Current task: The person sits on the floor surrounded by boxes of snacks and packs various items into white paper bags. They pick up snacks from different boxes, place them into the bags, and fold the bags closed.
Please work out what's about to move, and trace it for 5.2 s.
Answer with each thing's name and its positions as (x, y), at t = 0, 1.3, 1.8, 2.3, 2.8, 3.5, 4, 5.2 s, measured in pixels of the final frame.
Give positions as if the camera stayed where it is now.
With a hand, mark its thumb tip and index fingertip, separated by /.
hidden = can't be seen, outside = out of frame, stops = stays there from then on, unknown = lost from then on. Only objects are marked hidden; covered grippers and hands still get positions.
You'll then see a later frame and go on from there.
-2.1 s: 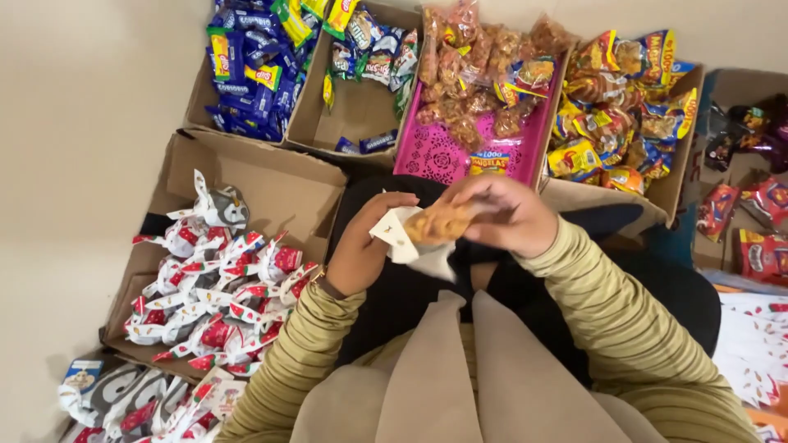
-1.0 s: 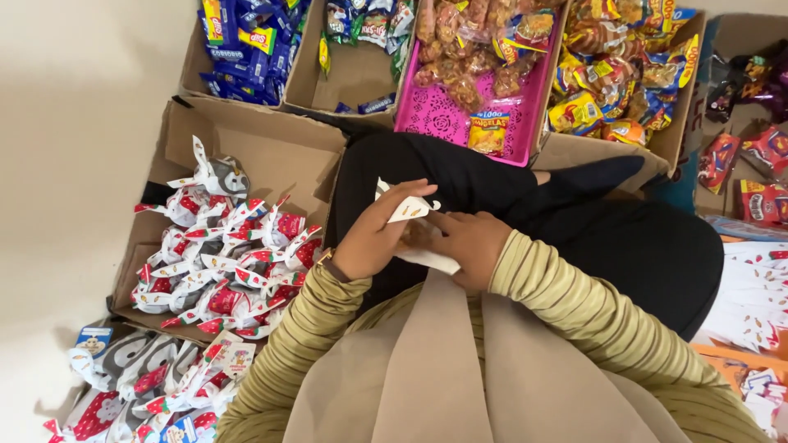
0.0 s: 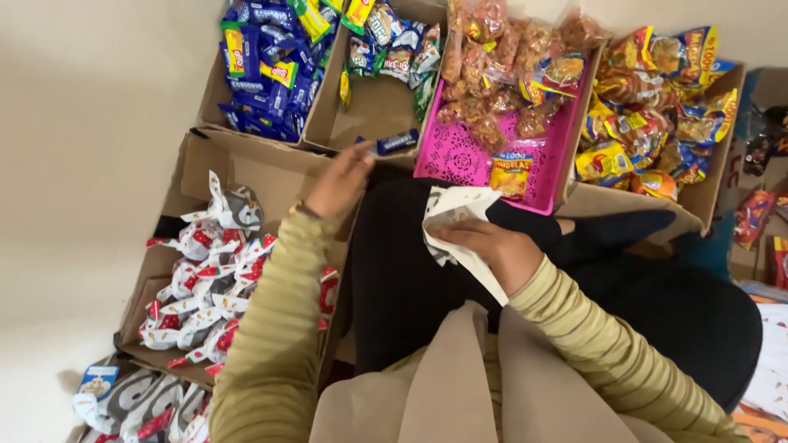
white penguin treat bag: (458, 230) (436, 229) (425, 229) (409, 256) (403, 280) (399, 284) (399, 272) (405, 277)
white, green and orange snack packet: (426, 52) (432, 51) (390, 93) (354, 257) (373, 283) (366, 276) hidden hidden
left hand: (370, 159)/(372, 144) (416, 101)/(439, 64) (396, 119)/(374, 99) (354, 282)/(360, 240) (385, 278)/(381, 249) (391, 256)/(372, 252) (388, 263)/(387, 256) (399, 254)/(397, 235)
right hand: (445, 263)/(437, 234) (438, 245)/(419, 224) (426, 246)/(407, 226) (414, 278)/(403, 264) (414, 290)/(395, 282) (410, 283)/(397, 280) (405, 290)/(400, 284) (420, 288)/(412, 283)

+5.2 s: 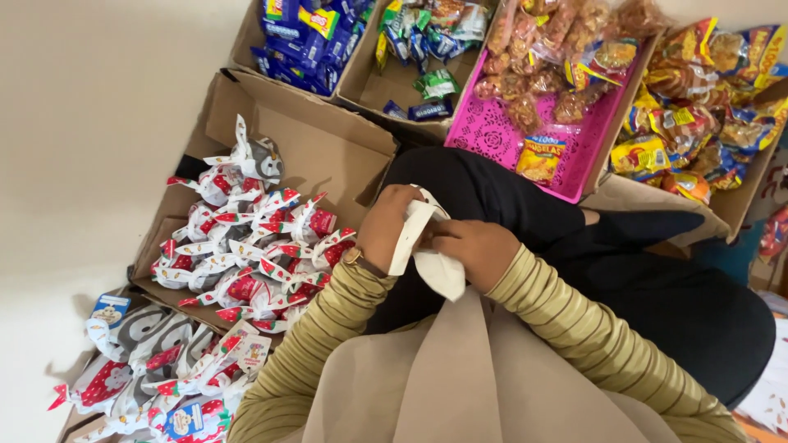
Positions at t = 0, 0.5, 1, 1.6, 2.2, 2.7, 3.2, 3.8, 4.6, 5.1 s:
white penguin treat bag: (427, 244) (423, 201) (423, 195) (415, 185) (412, 218) (424, 241) (428, 222) (433, 227) (434, 224) (489, 247)
white, green and orange snack packet: hidden (420, 189) (407, 183) (404, 173) hidden hidden hidden hidden hidden hidden
blue wrapped snack bar: hidden hidden (299, 67) (290, 65) (377, 211) (404, 209) (427, 208) (429, 211) (432, 214) (496, 229)
left hand: (425, 220)/(425, 201) (344, 112)/(353, 96) (326, 90)/(323, 72) (300, 81)/(277, 63) (360, 227)/(371, 208) (405, 215)/(424, 203) (358, 204)/(289, 136) (430, 225)/(436, 190) (407, 201)/(413, 210) (488, 241)/(476, 218)
right hand: (441, 257)/(433, 251) (431, 220)/(417, 206) (441, 210)/(415, 191) (432, 202)/(417, 191) (428, 223)/(416, 217) (426, 242)/(420, 234) (440, 251)/(434, 235) (455, 234)/(450, 236) (459, 227)/(465, 226) (555, 206)/(554, 202)

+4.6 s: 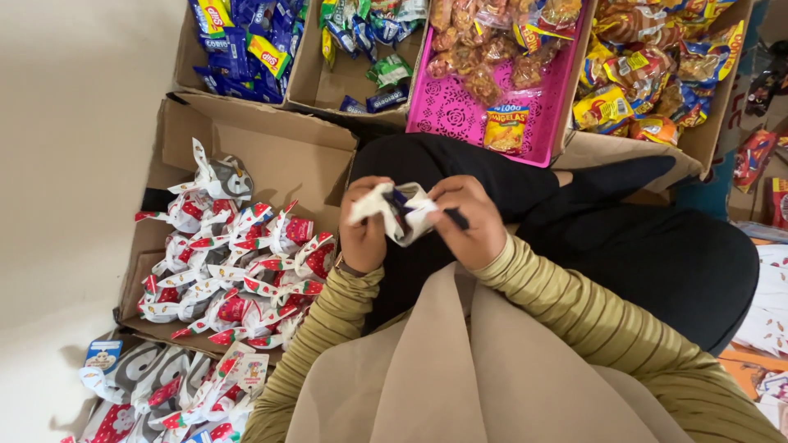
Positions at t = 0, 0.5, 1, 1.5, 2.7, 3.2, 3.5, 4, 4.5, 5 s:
white penguin treat bag: (404, 214) (463, 227) (471, 233) (485, 232) (550, 250) (564, 255) (559, 250) (563, 262) (527, 248) (430, 229)
blue wrapped snack bar: (400, 204) (466, 209) (471, 204) (487, 194) (537, 205) (552, 212) (547, 209) (557, 232) (527, 231) (431, 215)
small paper gift tag: hidden hidden hidden hidden hidden (653, 359) (695, 361) (750, 295) (661, 213) (541, 225)
left hand: (373, 196)/(381, 204) (458, 222)/(444, 201) (435, 203)/(430, 169) (464, 197)/(428, 155) (542, 202)/(536, 191) (556, 209)/(555, 201) (548, 202)/(550, 197) (549, 220)/(556, 221) (500, 216)/(515, 217) (401, 211)/(417, 205)
right hand: (429, 214)/(435, 211) (522, 175)/(521, 171) (508, 190)/(495, 191) (534, 183)/(524, 187) (714, 387)/(706, 384) (646, 338)/(635, 344) (709, 378)/(708, 382) outside (706, 199)/(694, 195) (528, 200)/(518, 181)

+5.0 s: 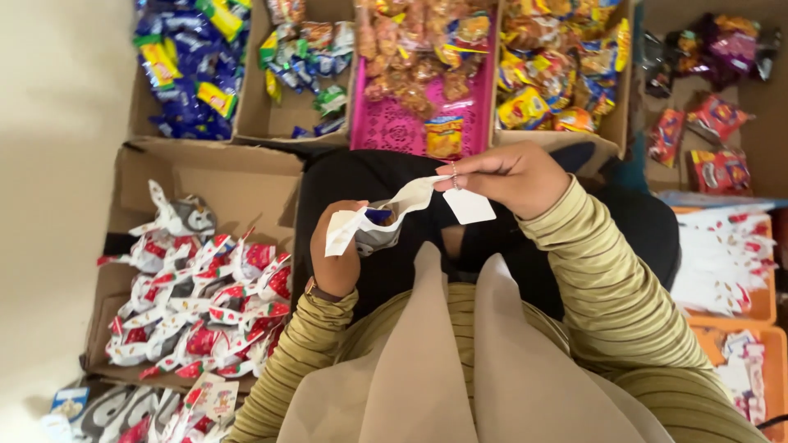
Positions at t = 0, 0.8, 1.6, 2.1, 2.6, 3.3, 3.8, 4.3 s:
white penguin treat bag: (378, 228) (303, 223) (332, 212) (331, 211) (328, 211) (336, 210) (334, 207) (342, 224)
blue wrapped snack bar: (378, 215) (294, 218) hidden hidden (318, 200) (333, 207) hidden hidden
small paper gift tag: (468, 206) (324, 205) hidden hidden hidden hidden hidden hidden
left hand: (347, 214)/(364, 207) (330, 225)/(290, 183) (328, 195)/(315, 196) (329, 201)/(316, 198) (291, 213)/(275, 181) (290, 208)/(289, 204) (322, 203)/(333, 202) (322, 209)/(323, 196)
right hand: (454, 186)/(442, 169) (324, 186)/(325, 186) (331, 194)/(331, 173) (330, 208)/(327, 197) (334, 191)/(334, 184) (349, 187)/(357, 178) (333, 205)/(324, 178) (340, 204)/(329, 183)

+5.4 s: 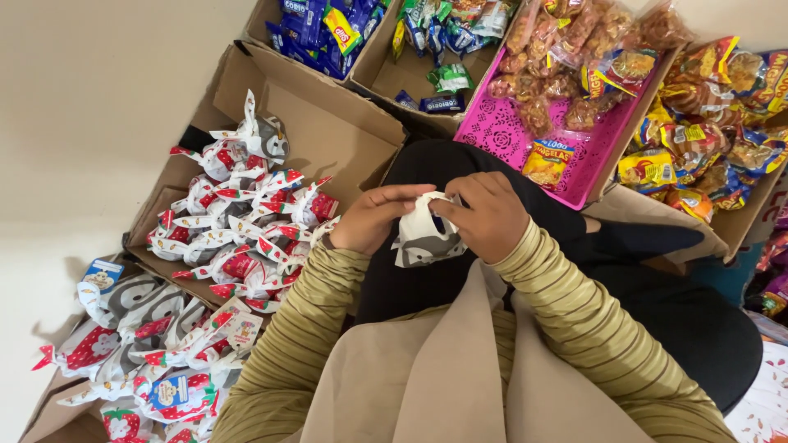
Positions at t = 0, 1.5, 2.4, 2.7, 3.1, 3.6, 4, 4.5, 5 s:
white penguin treat bag: (428, 234) (375, 237) (128, 422) (136, 415) (129, 432) (129, 432) (129, 432) (129, 432) hidden
pair of tied strawberry treat bags: (318, 217) (318, 217) (318, 217) (318, 217) (318, 217) (331, 209) (280, 207) outside (144, 412)
left hand: (416, 203)/(433, 183) (381, 237)/(367, 220) (129, 416)/(129, 418) (139, 412)/(107, 408) (180, 257)/(118, 254) (328, 221)/(324, 206) (289, 226)/(269, 197) outside (141, 434)/(145, 410)
right hand: (448, 201)/(429, 204) (398, 218)/(390, 152) (415, 196)/(404, 189) (418, 202)/(407, 193) (414, 206)/(408, 203) (415, 206)/(412, 204) (417, 207)/(412, 200) (422, 196)/(416, 190) (426, 192)/(422, 188)

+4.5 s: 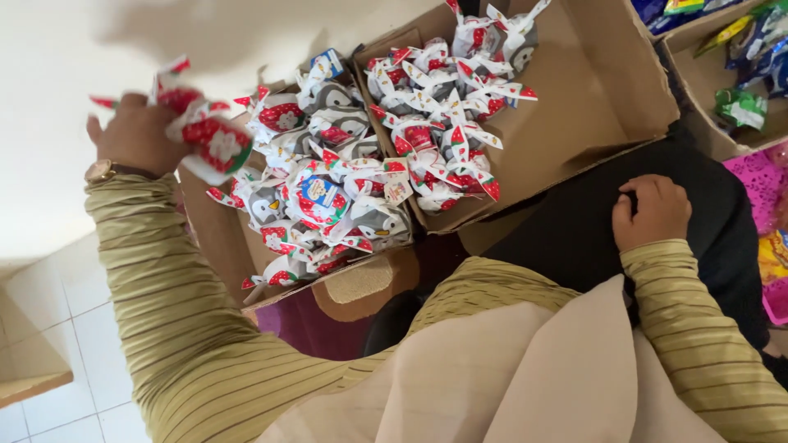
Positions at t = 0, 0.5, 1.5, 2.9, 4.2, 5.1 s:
pair of tied strawberry treat bags: (201, 128) (266, 197) stops
bunch of tied penguin and strawberry treat bags: (517, 41) (517, 41) (519, 42) (503, 129) (211, 181) (237, 185)
left hand: (181, 135)/(181, 124) (250, 211)/(261, 197) (530, 84)/(535, 56) (504, 128)/(496, 86) (212, 181)/(179, 161) (242, 176)/(244, 158)
right hand: (627, 201)/(623, 192) (633, 201)/(630, 193) (614, 206)/(610, 200) (616, 211)/(612, 206) (629, 198)/(623, 188) (626, 208)/(621, 194)

